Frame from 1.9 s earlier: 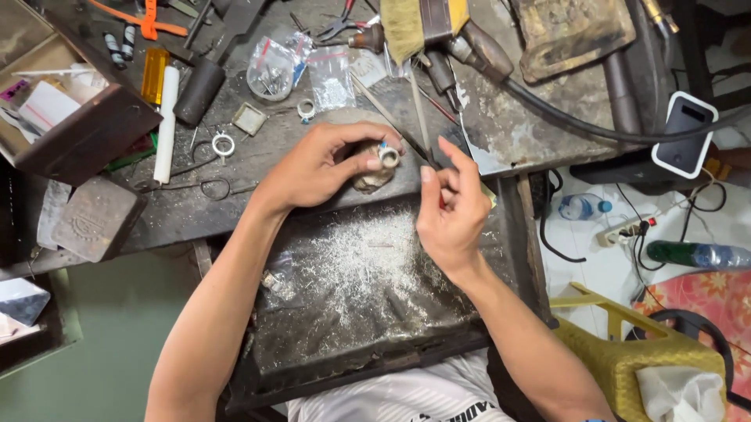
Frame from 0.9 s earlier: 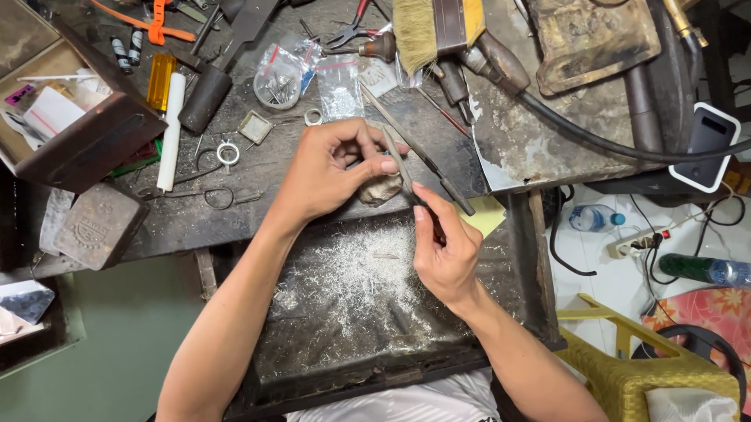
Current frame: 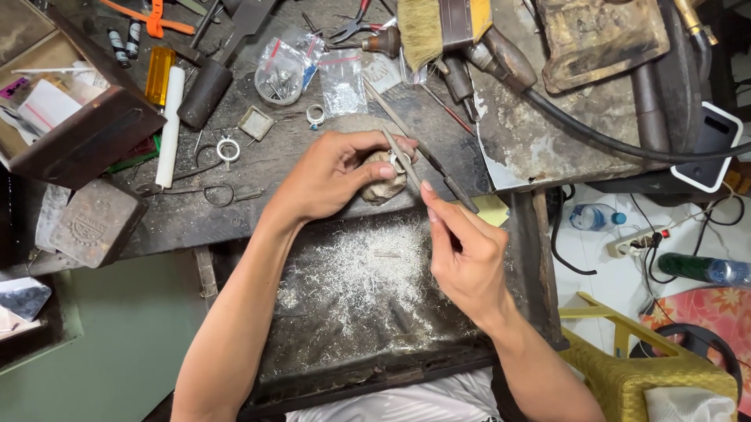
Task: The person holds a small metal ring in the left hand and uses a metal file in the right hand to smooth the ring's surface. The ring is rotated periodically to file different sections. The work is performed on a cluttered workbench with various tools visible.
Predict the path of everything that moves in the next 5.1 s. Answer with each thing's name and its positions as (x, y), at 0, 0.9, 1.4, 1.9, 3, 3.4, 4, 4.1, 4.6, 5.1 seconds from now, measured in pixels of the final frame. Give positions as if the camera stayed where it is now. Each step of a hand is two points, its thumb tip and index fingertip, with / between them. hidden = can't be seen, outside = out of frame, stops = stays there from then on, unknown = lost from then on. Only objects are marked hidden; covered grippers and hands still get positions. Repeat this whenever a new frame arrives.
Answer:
slim metal hand file: (404, 162) (395, 140) (391, 143) (405, 180) (405, 179) (406, 183) (389, 138) (400, 173) (404, 178) (392, 141)
right hand: (435, 209)/(414, 193) (428, 197)/(407, 179) (423, 207)/(403, 189) (437, 234)/(417, 221) (434, 235)/(416, 222) (434, 242)/(416, 225) (424, 202)/(405, 181) (431, 234)/(412, 212) (438, 239)/(418, 219) (427, 202)/(406, 185)

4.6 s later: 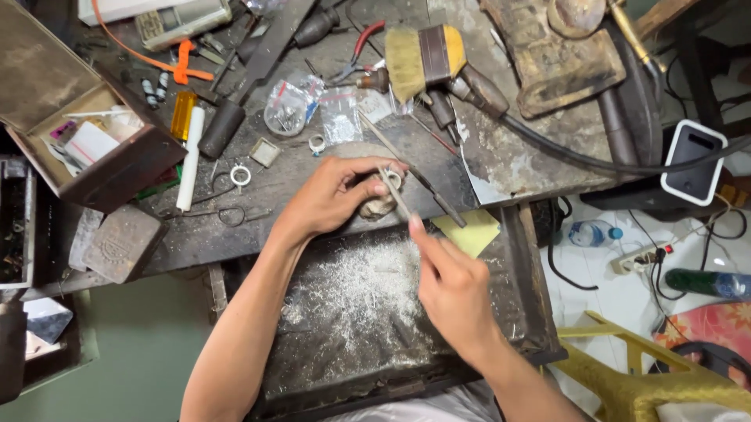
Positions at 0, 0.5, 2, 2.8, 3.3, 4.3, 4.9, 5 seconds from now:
slim metal hand file: (395, 195) (383, 162) (383, 159) (388, 162) (401, 197) (402, 189) (391, 162) (397, 176)
right hand: (428, 249)/(409, 231) (417, 216)/(397, 201) (416, 214)/(398, 198) (415, 218)/(397, 205) (423, 245)/(408, 235) (425, 242)/(409, 231) (413, 208)/(400, 197) (417, 226)/(402, 217)

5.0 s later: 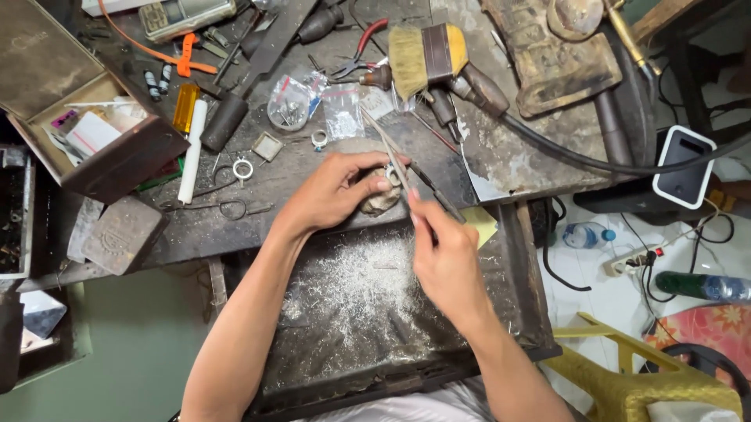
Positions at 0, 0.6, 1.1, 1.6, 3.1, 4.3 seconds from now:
slim metal hand file: (399, 171) (402, 175) (392, 157) (402, 173) (399, 165) (392, 175)
right hand: (418, 221)/(403, 212) (422, 222)/(406, 211) (415, 202)/(400, 193) (424, 225)/(407, 218) (423, 212)/(404, 207) (420, 227)/(402, 219)

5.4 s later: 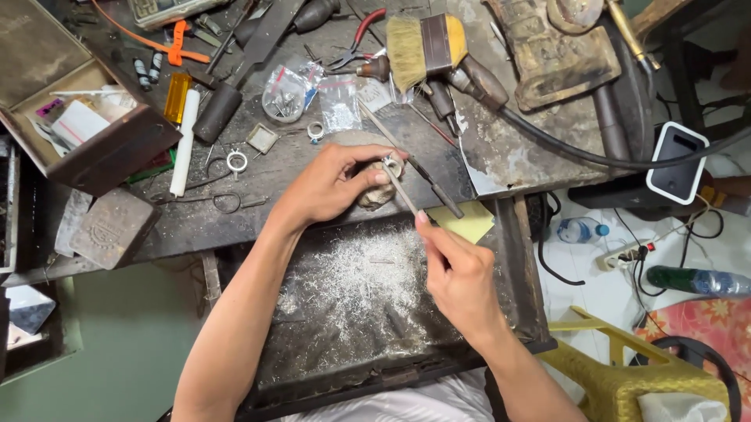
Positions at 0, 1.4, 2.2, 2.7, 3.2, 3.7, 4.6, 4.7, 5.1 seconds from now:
small silver ring: (392, 166) (395, 167) (394, 168) (393, 164) (387, 179) (389, 187) stops
slim metal hand file: (401, 191) (384, 155) (392, 152) (400, 147) (403, 182) (395, 180) (383, 163) (385, 164) (389, 170)
left hand: (392, 171)/(407, 152) (396, 170)/(408, 160) (397, 171)/(410, 161) (395, 180)/(402, 152) (395, 189)/(379, 181) (393, 190)/(385, 183) stops
right hand: (431, 239)/(410, 232) (414, 201)/(395, 195) (417, 197)/(400, 193) (420, 189)/(409, 176) (426, 222)/(414, 195) (420, 223)/(403, 213) (414, 211)/(393, 201) (412, 212)/(393, 201) (417, 218)/(399, 208)

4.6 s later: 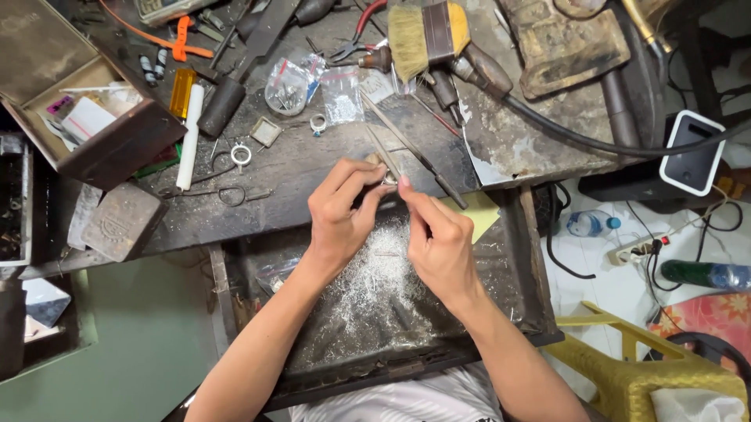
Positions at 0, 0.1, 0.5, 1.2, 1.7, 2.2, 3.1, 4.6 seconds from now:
slim metal hand file: (384, 154) (386, 155) (390, 161) (398, 179) (385, 154) (398, 185) (391, 166) (388, 156)
right hand: (416, 201)/(395, 191) (414, 202)/(394, 191) (419, 209)/(401, 198) (424, 227)/(404, 218) (414, 204)/(395, 194) (425, 239)/(407, 228) (420, 219)/(401, 207) (417, 208)/(398, 199)

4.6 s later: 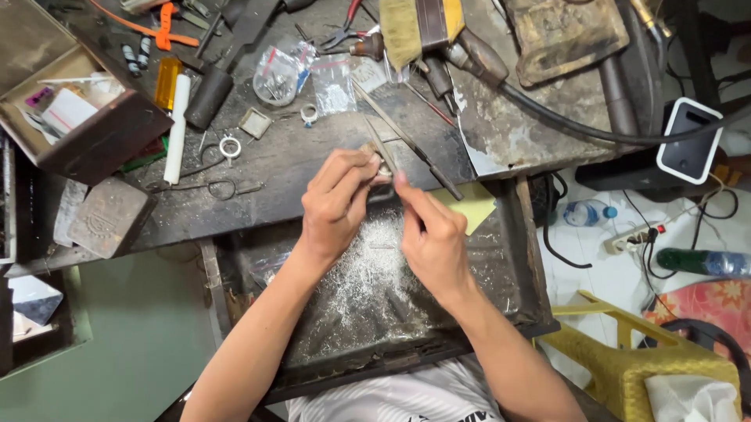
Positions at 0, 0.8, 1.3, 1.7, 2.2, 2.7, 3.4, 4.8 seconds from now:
slim metal hand file: (381, 147) (381, 148) (393, 175) (393, 173) (379, 142) (387, 163) (387, 160) (393, 169)
right hand: (411, 199)/(391, 190) (411, 198)/(391, 191) (419, 218)/(400, 211) (420, 217)/(400, 208) (408, 186)/(389, 180) (413, 210)/(395, 201) (414, 207)/(396, 202) (419, 214)/(398, 203)

